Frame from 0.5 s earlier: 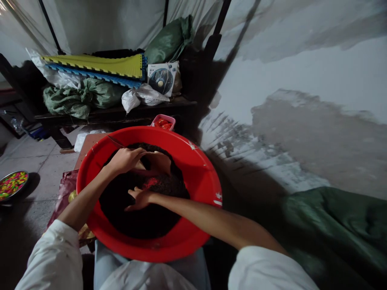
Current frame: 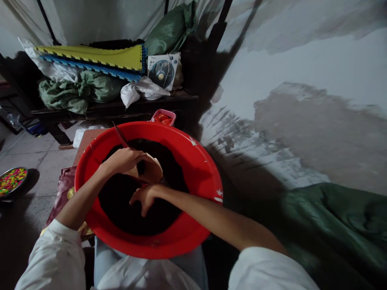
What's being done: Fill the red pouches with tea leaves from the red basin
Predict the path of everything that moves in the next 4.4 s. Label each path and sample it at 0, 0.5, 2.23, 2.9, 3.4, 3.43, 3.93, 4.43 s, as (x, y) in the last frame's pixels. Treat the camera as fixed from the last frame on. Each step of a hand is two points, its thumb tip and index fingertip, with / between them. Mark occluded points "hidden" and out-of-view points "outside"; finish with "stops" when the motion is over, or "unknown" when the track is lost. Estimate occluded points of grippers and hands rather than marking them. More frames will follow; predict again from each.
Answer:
red tea pouch with gold label: (147, 168) hidden (148, 147) (147, 154) (144, 156) (144, 155) (148, 145) (146, 153)
right hand: (144, 218)/(131, 209) (151, 183)/(144, 174) (140, 206)/(145, 187) (152, 212)/(146, 206) unknown

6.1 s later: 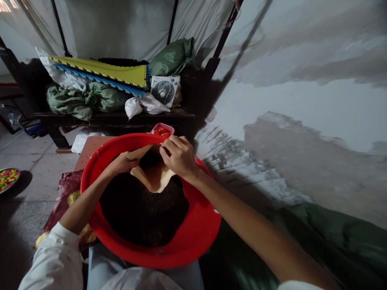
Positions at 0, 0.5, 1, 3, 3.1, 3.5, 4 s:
red tea pouch with gold label: (152, 169) (155, 150) (155, 146) (149, 143) (149, 143) (149, 144) (146, 145)
left hand: (140, 161)/(141, 158) (132, 147)/(133, 154) (135, 148)/(133, 155) (130, 145)/(128, 151) stops

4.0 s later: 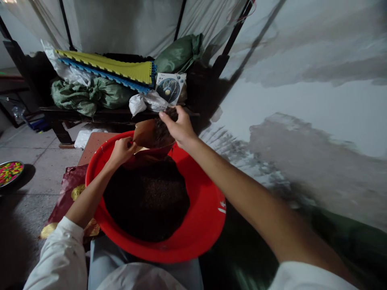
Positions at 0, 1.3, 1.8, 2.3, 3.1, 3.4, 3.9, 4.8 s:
red tea pouch with gold label: (151, 141) (155, 171) (158, 173) (161, 171) (161, 172) (161, 173) (161, 175) (164, 179)
left hand: (135, 143)/(133, 149) (128, 128)/(131, 143) (147, 150)/(143, 147) (144, 147)/(139, 150) (147, 151)/(146, 148) (148, 151)/(147, 149) (151, 152)/(149, 150) (165, 157)/(163, 156)

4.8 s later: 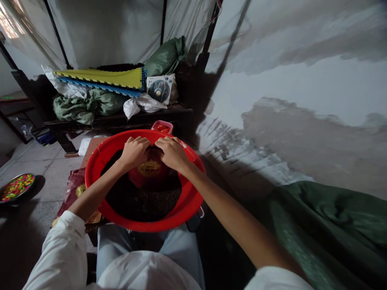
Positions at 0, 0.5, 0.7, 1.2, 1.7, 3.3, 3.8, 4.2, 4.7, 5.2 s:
red tea pouch with gold label: (150, 168) (149, 167) (149, 167) (151, 167) (149, 166) hidden (75, 268) (75, 268) (75, 268) hidden
red tea pouch with gold label: (74, 191) (74, 191) (74, 191) (74, 191) (74, 191) (74, 191) (74, 191) (79, 189) (69, 112) (146, 147)
left hand: (148, 149)/(147, 149) (147, 150)/(146, 149) (147, 149)/(145, 149) (134, 147)/(134, 147) (138, 145)/(137, 146) unknown
right hand: (154, 148)/(155, 151) (157, 149)/(154, 150) (159, 148)/(155, 150) (166, 149)/(170, 151) (159, 140)/(161, 143) (143, 209)/(144, 193) (149, 224)/(139, 205) (150, 223)/(141, 213) (152, 213)/(142, 208) (156, 156)/(158, 155)

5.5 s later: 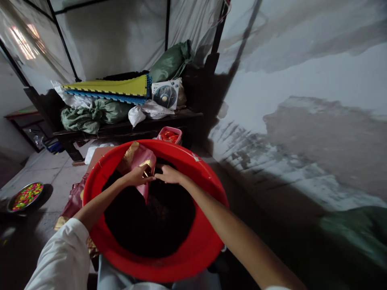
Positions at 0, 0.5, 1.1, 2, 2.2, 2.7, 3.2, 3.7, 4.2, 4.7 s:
red tea pouch with gold label: (139, 167) (138, 173) (143, 184) (141, 183) (142, 185) (141, 185) (137, 174) (137, 180) (146, 165) (148, 164)
left hand: (155, 179)/(151, 173) (156, 174)/(151, 176) (159, 176)/(156, 175) (151, 171)/(149, 174) (148, 170)/(147, 172) (146, 171)/(145, 171) (135, 161)/(134, 162) (146, 169)/(145, 168) (151, 183)/(144, 186) (132, 164)/(124, 174)
right hand: (154, 176)/(150, 168) (149, 165)/(151, 165) (153, 158)/(155, 160) (155, 157)/(156, 158) (155, 158)/(155, 159) (152, 165)/(147, 163) (150, 166)/(152, 161) (145, 182)/(148, 180) (159, 161)/(167, 168) (163, 159)/(172, 169)

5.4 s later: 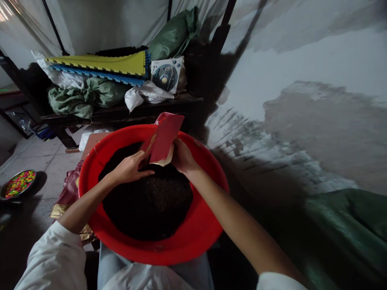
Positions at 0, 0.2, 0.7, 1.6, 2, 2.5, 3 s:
red tea pouch with gold label: (161, 143) (163, 141) (155, 148) (158, 143) (156, 143) (156, 140) (150, 142)
left hand: (155, 173)/(145, 166) (154, 173)/(144, 165) (150, 176)/(144, 158) (141, 151)/(148, 143) (141, 161)/(147, 142) (140, 155)/(142, 141) (127, 140)/(129, 148)

